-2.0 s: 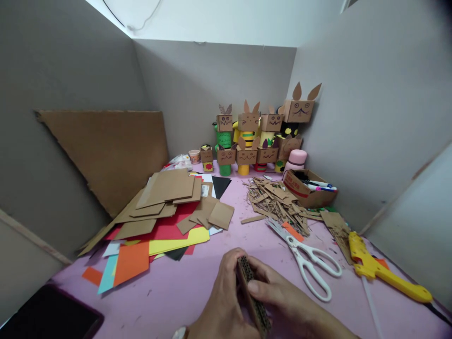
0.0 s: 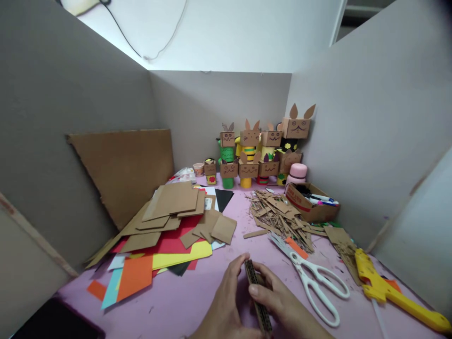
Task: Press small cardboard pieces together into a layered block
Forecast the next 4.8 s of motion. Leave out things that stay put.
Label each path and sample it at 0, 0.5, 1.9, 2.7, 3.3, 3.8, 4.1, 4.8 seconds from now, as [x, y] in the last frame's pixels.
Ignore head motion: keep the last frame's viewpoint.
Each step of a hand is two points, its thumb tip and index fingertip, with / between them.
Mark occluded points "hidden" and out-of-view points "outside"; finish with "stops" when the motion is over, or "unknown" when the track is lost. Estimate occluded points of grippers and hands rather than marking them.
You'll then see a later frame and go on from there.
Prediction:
left hand: [262, 338]/[243, 256] [238, 305]/[230, 246] [270, 338]/[257, 273] [272, 327]/[259, 277] [266, 324]/[254, 277] [268, 318]/[249, 269] [268, 317]/[245, 271] [265, 325]/[247, 270]
right hand: [252, 290]/[244, 265] [256, 319]/[244, 261] [256, 287]/[248, 283] [258, 280]/[253, 281] [263, 266]/[262, 275] [255, 270]/[261, 284] [255, 274]/[261, 289] [251, 289]/[253, 284]

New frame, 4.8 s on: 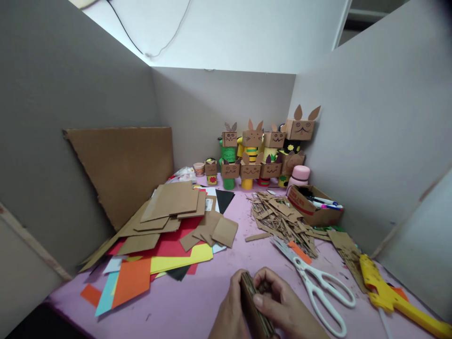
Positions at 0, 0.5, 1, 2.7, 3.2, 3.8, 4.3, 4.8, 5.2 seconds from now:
left hand: [269, 338]/[250, 277] [274, 335]/[249, 275] [269, 331]/[249, 270] [256, 312]/[238, 275] [251, 304]/[237, 275] [267, 328]/[242, 274] [270, 338]/[245, 274] [264, 324]/[249, 277] [262, 328]/[247, 271]
right hand: [256, 300]/[257, 293] [258, 298]/[256, 293] [256, 306]/[253, 285] unknown

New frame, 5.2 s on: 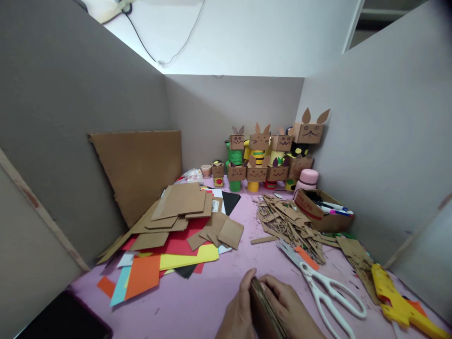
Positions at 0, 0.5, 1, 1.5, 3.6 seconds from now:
left hand: [266, 330]/[252, 273] outside/[255, 275] [268, 330]/[256, 276] outside/[255, 274] unknown
right hand: [257, 284]/[255, 300] [266, 275]/[268, 257] [260, 279]/[251, 284] [275, 270]/[270, 256] [221, 312]/[218, 248]

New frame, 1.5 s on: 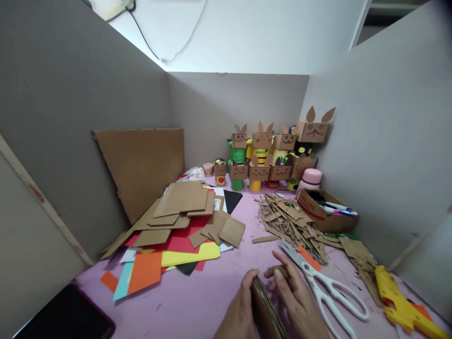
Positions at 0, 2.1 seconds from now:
right hand: [276, 269]/[272, 255] [222, 309]/[219, 246]

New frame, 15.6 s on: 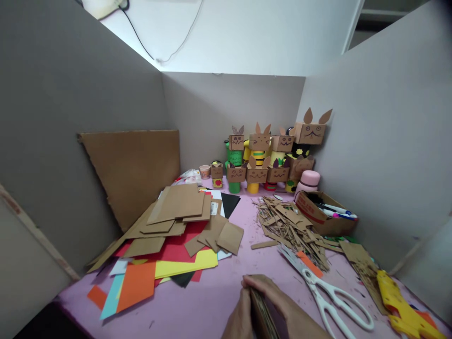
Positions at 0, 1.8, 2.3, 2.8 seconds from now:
right hand: outside/[242, 283] outside/[250, 277] [273, 336]/[248, 275] [264, 305]/[258, 305]

